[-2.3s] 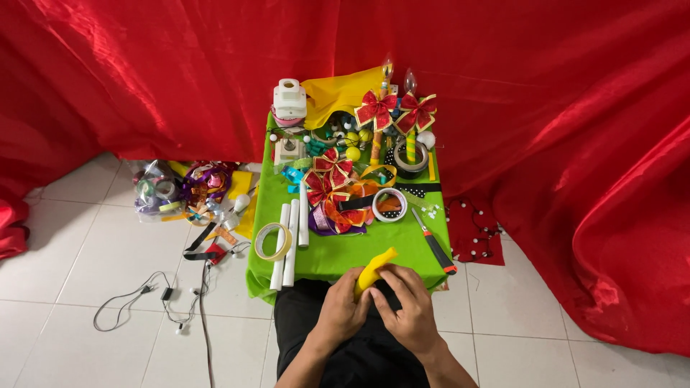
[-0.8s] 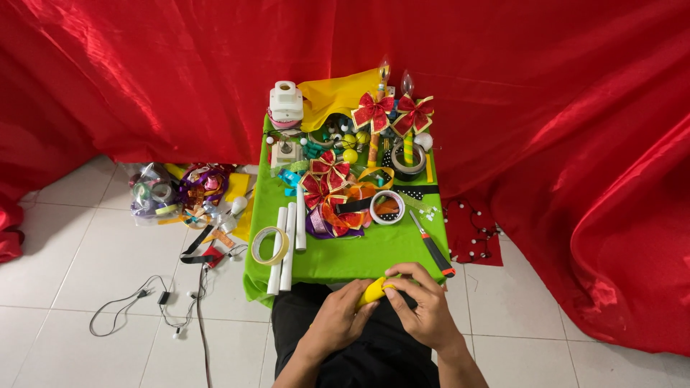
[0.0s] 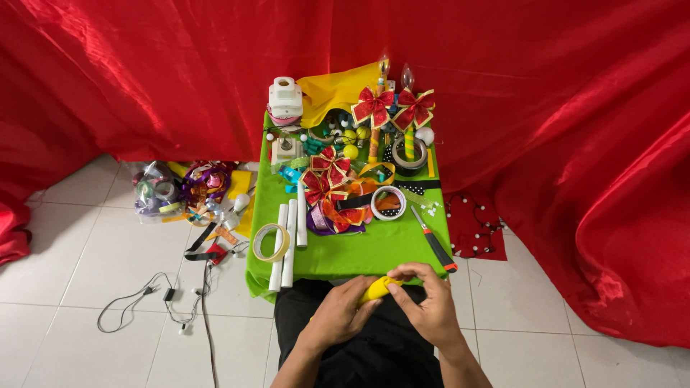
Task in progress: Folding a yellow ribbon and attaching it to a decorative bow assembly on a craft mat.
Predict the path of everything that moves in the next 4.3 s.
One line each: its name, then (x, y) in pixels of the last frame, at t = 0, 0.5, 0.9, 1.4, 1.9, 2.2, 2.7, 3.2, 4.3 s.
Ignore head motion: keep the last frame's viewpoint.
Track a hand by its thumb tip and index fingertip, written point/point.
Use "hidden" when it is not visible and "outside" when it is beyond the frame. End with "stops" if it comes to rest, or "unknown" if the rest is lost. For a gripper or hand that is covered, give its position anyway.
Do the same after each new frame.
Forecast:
yellow wrapped tube: (373, 291) (374, 296) (372, 294) (374, 304) (372, 308) (376, 314) (374, 317) (351, 309) (361, 241)
left hand: (379, 304)/(380, 283) (379, 309)/(382, 289) (376, 307)/(380, 286) (377, 315)/(382, 297) (378, 319)/(381, 312) (382, 325)/(381, 322) (379, 328)/(379, 326) (366, 305)/(373, 297) (337, 233)/(334, 220)
right hand: (389, 289)/(393, 275) (386, 308)/(384, 294) (381, 305)/(383, 288) (388, 313)/(389, 306) (385, 317)/(384, 306) (385, 321)/(393, 321) (384, 328)/(392, 323) (396, 297)/(398, 290) (384, 255)/(386, 244)

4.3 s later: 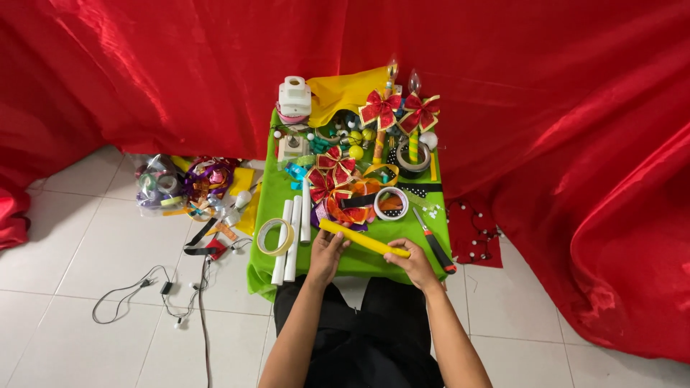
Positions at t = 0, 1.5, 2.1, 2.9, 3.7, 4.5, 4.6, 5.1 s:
yellow wrapped tube: (364, 240) (373, 270) (377, 278) (369, 278) (373, 288) (375, 290) (375, 290) (373, 299)
left hand: (342, 232)/(339, 219) (378, 285)/(374, 266) (380, 294)/(383, 272) (374, 293)/(374, 267) (375, 303)/(378, 277) (375, 305)/(379, 277) (377, 306)/(381, 278) (373, 315)/(381, 293)
right hand: (386, 255)/(389, 244) (399, 266)/(395, 250) (381, 276)/(390, 255) (378, 277)/(381, 261) (384, 275)/(387, 257) (383, 289)/(382, 281) (381, 292)/(383, 285) (382, 306)/(385, 296)

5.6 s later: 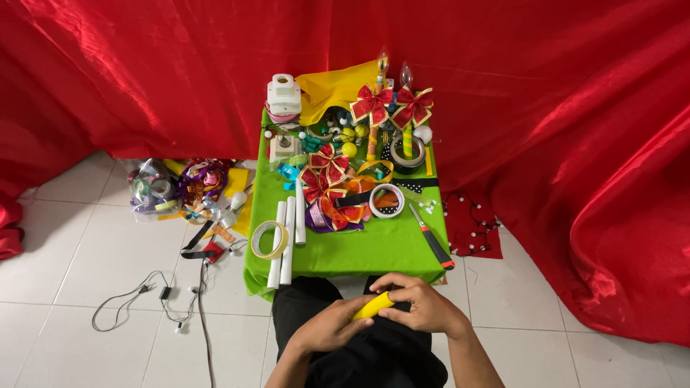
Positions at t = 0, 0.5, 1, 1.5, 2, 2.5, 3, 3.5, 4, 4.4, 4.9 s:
yellow wrapped tube: (369, 309) (369, 293) (369, 264) (362, 242) (343, 223) (339, 225) (338, 229) (341, 231) (322, 235) stops
left hand: (369, 322)/(380, 303) (368, 306)/(378, 287) (369, 274)/(378, 259) (363, 245)/(366, 222) (340, 231)/(335, 218) (341, 233)/(338, 221) (339, 228)/(339, 220) (338, 227)/(340, 219) (316, 228)/(322, 220) stops
right hand: (383, 315)/(381, 310) (382, 302)/(382, 297) (378, 269)/(382, 264) (385, 250)/(384, 239) (369, 242)/(372, 235) (352, 252)/(351, 238) (352, 252)/(352, 244) (357, 248)/(354, 247) (358, 242)/(357, 245) (359, 237)/(356, 235) (368, 179)/(363, 174)

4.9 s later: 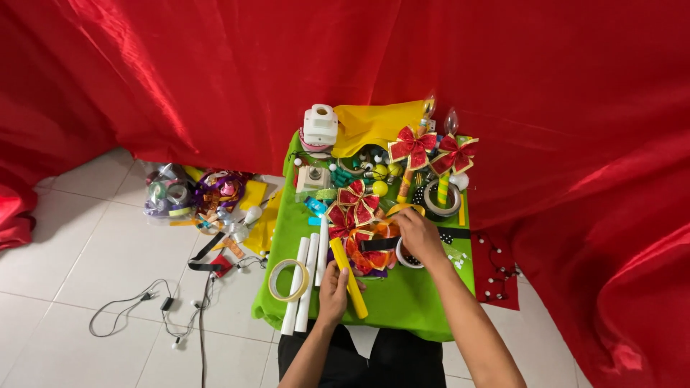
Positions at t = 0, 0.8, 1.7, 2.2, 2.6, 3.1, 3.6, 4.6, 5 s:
yellow wrapped tube: (348, 278) (351, 279) (351, 281) (351, 282) (351, 282) (367, 296) (380, 367) (384, 374) (387, 362)
orange-yellow ribbon strip: (400, 209) (422, 210) (525, 237) (464, 304) (437, 314) (441, 364) outside outside outside
left hand: (346, 270)/(349, 262) (348, 271)/(352, 262) (348, 273)/(352, 265) (349, 274)/(352, 266) (350, 274)/(352, 265) (370, 288)/(370, 276) (391, 366)/(384, 328) (392, 374)/(394, 345) (393, 378)/(400, 351)
right hand: (400, 224)/(395, 218) (431, 197)/(431, 195) (538, 260)/(540, 253) (493, 279)/(490, 276) (458, 287)/(464, 291) (466, 328)/(481, 325) (431, 366)/(435, 345) (402, 363)/(406, 356) (400, 360)/(404, 355)

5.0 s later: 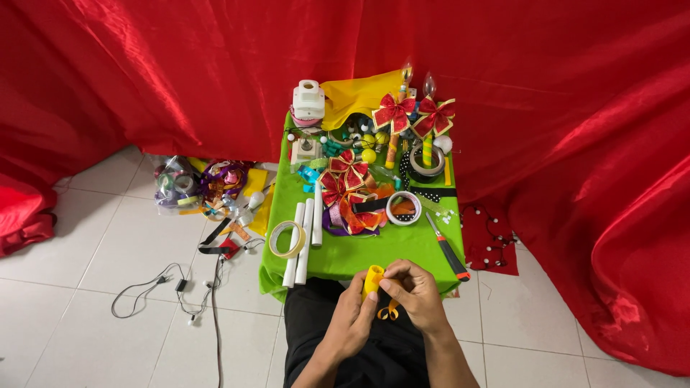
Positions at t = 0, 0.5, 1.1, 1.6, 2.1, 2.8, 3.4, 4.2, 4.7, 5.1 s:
yellow wrapped tube: (371, 286) (367, 284) (365, 283) (365, 283) (362, 302) (362, 298) (347, 312) (346, 303) (340, 298) (341, 297)
orange-yellow ribbon strip: (389, 309) (386, 309) (381, 307) (383, 309) (384, 309) (367, 282) (380, 281) (382, 278) (380, 275) (378, 270)
left hand: (375, 295)/(381, 276) (372, 286)/(376, 292) (368, 283)/(373, 295) (364, 280)/(373, 295) (358, 278)/(374, 292) (357, 278)/(373, 290) (360, 289)/(355, 276) (358, 287)/(359, 269) (347, 283)/(344, 268) (345, 279)/(347, 268)
right hand: (383, 285)/(386, 280) (378, 288)/(382, 283) (376, 290)/(380, 284) (373, 290)/(376, 285) (375, 289)/(379, 280) (367, 289)/(368, 271) (393, 288)/(394, 290) (400, 286)/(401, 289) (404, 284)/(405, 289) (397, 274)/(398, 275)

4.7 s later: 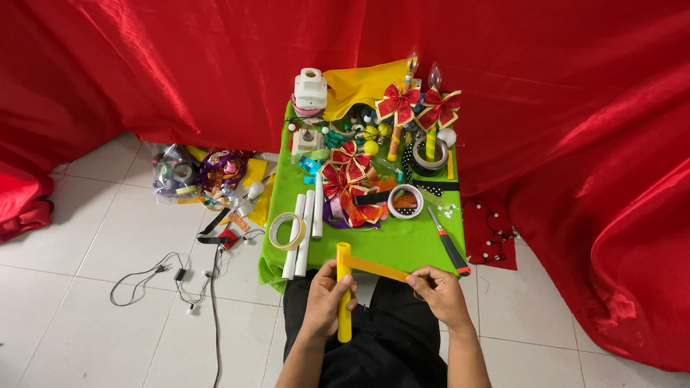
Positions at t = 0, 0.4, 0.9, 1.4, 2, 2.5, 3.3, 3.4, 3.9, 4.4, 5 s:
yellow wrapped tube: (344, 292) (345, 292) (343, 285) (382, 289) stops
orange-yellow ribbon strip: (384, 271) (382, 265) (334, 254) (358, 266) (351, 271) (356, 276) (350, 271) (350, 271) (352, 272) stops
left hand: (351, 277)/(348, 263) (349, 274)/(351, 263) (342, 266)/(343, 257) (335, 272)/(343, 257) (350, 281)/(343, 263) (352, 289)/(341, 265) stops
right hand: (408, 280)/(409, 285) (401, 270)/(402, 270) (358, 307)/(346, 299) (405, 297)/(385, 310) (401, 302)/(382, 312) (407, 298)/(395, 314) (397, 314)/(391, 295) (397, 313)/(392, 295) (397, 314)/(393, 294) (404, 306)/(392, 295) (395, 309)/(391, 292)

